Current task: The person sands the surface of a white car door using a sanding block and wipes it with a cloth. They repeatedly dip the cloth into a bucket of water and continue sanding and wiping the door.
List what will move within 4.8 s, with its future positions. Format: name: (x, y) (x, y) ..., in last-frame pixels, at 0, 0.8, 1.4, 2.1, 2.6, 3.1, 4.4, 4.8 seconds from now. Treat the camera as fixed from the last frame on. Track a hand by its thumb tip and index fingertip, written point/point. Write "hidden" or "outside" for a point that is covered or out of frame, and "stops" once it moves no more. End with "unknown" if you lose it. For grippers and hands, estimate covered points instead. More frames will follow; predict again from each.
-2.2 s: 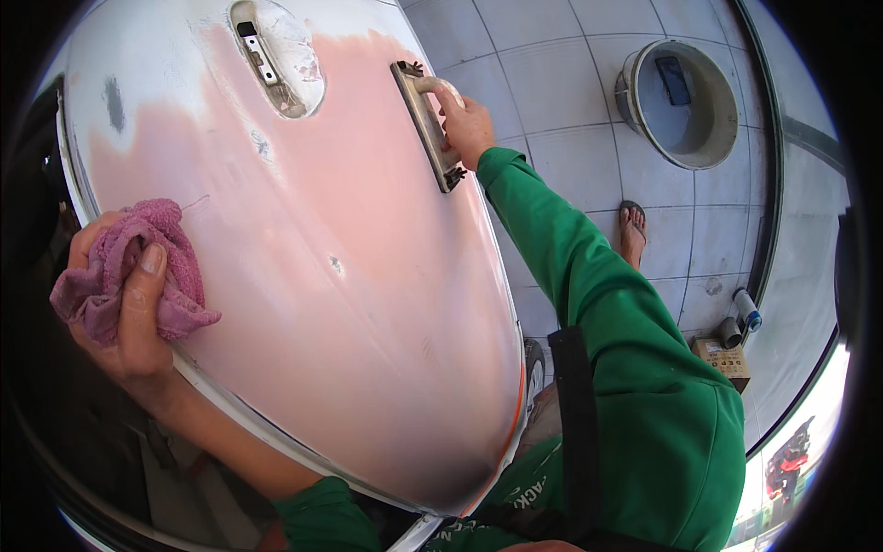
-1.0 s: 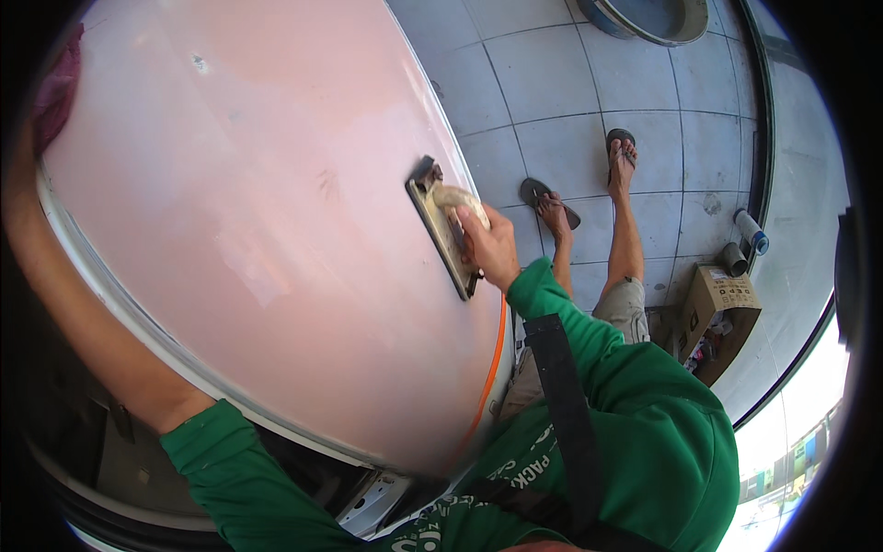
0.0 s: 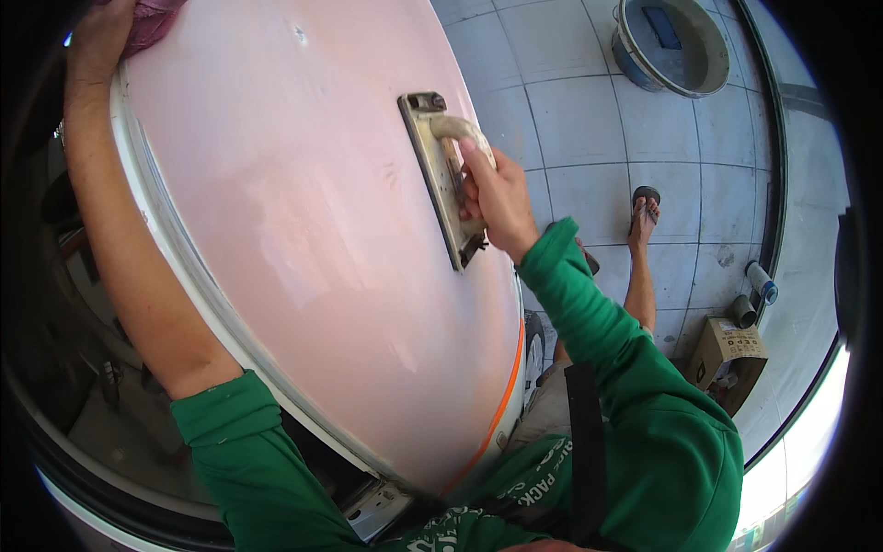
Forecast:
hand sanding block with handle: (441, 179) (373, 63) outside (410, 73) (423, 75) (438, 74) (488, 347) (478, 357)
pink cloth: hidden (178, 17) (158, 66) (121, 110) (105, 105) (97, 103) hidden (203, 181)
right hand: (456, 149)/(449, 173) (395, 21)/(397, 52) outside/(403, 1) (426, 50)/(427, 75) (439, 52)/(438, 79) (450, 54)/(448, 80) (501, 318)/(491, 322) (495, 326)/(487, 330)

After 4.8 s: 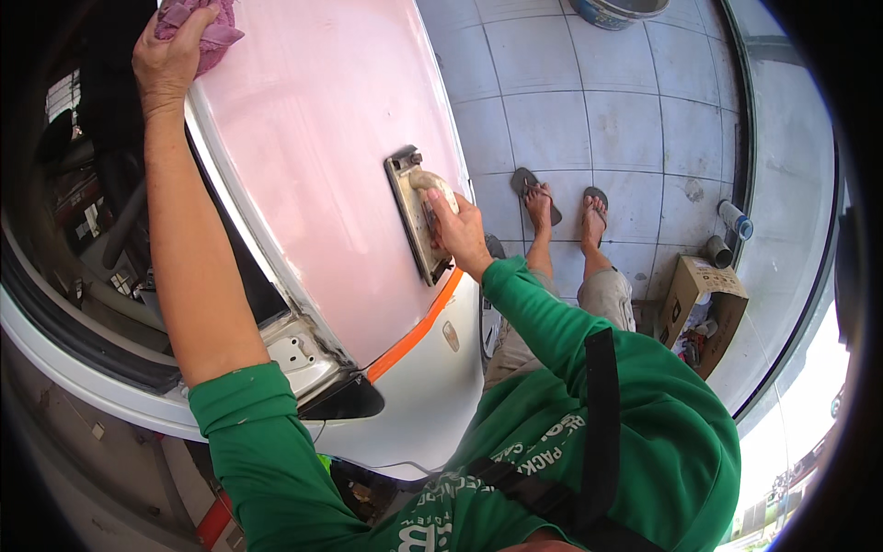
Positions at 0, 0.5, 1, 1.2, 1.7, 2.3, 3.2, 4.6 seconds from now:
hand sanding block with handle: (418, 215) (578, 196) (708, 284) (719, 315) (407, 492) (343, 458) (354, 451) (332, 448)
pink cloth: (201, 30) (314, 58) (455, 407) (384, 456) (356, 468) stops
large black sandpaper sheet with yellow back: hidden (254, 443) (254, 443) (254, 443) (253, 460) (249, 495) (241, 531) outside
smaller black sandpaper sheet with yellow back: hidden hidden hidden hidden hidden hidden (268, 456) (284, 469)
left hand: outside (342, 38)/(327, 30) (461, 421)/(442, 400) (389, 464)/(371, 460) (289, 465)/(277, 463) (262, 482)/(256, 478) (223, 484)/(218, 480) (295, 465)/(266, 446)
right hand: (434, 176)/(430, 193) (643, 159)/(563, 154) (740, 262)/(727, 273) (743, 294)/(737, 304) (438, 503)/(408, 493) (348, 458)/(320, 458) (377, 450)/(337, 455) (480, 451)/(468, 429)

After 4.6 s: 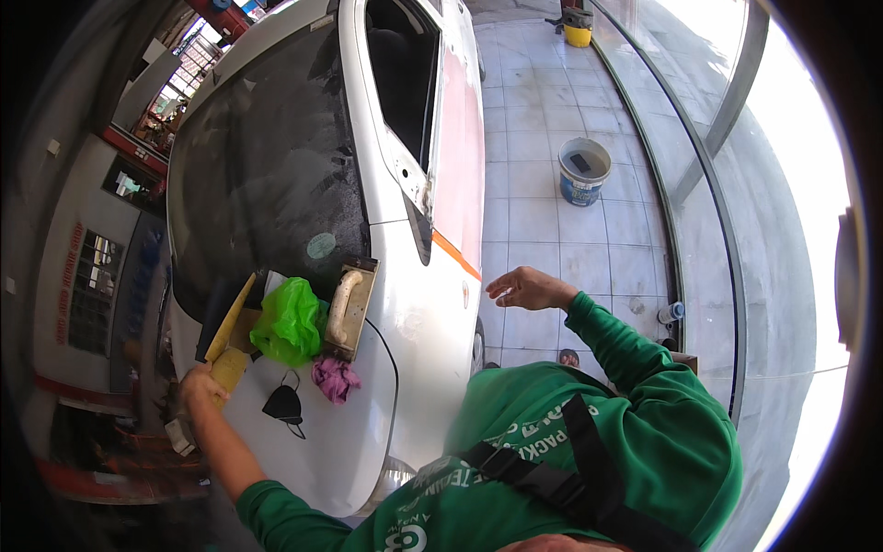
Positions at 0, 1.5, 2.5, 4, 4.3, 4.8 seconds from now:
smaller black sandpaper sheet with yellow back: (229, 367) (504, 238) (515, 272) (517, 267) (515, 279) (512, 285)
left hand: (225, 401)/(208, 369) (500, 254)/(490, 244) (501, 262)/(495, 260) (496, 263)/(490, 263) (495, 267)/(491, 267) (501, 275)/(496, 273)
right hand: (500, 301)/(489, 292) (509, 271)/(500, 238) (509, 242)/(503, 235) (536, 248)/(542, 257) (541, 240)/(546, 252) (561, 234)/(549, 230)

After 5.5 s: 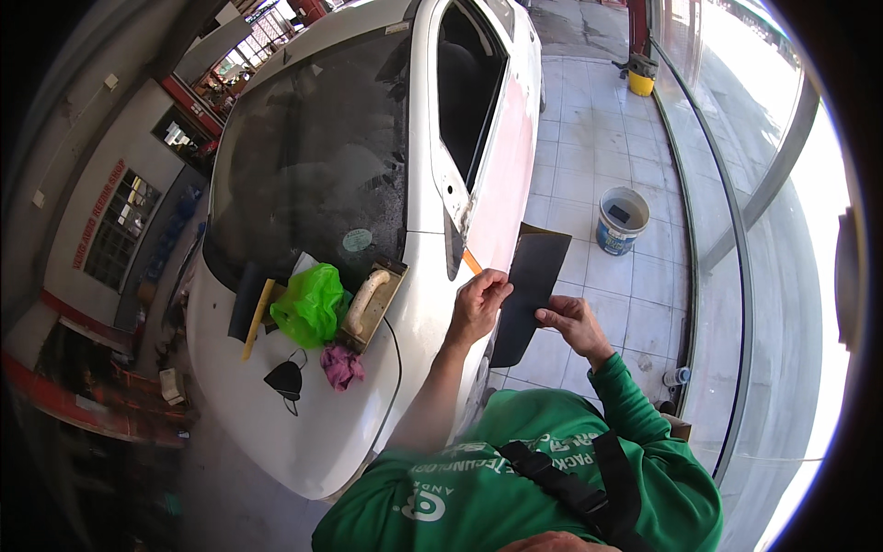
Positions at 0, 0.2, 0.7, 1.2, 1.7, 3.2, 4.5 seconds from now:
smaller black sandpaper sheet with yellow back: (528, 294) (519, 299) (498, 286) (499, 287) (498, 329) (503, 422) (413, 465)
left hand: (510, 285)/(505, 284) (504, 283)/(499, 283) (481, 279)/(478, 279) (478, 284)/(474, 283) (474, 330)/(472, 331) (471, 441)/(472, 432) (396, 470)/(397, 467)
right hand: (538, 308)/(535, 317) (536, 312)/(538, 322) (529, 325)/(527, 335) (540, 330)/(536, 338) (558, 360)/(552, 377) (502, 441)/(498, 442) (404, 506)/(403, 508)

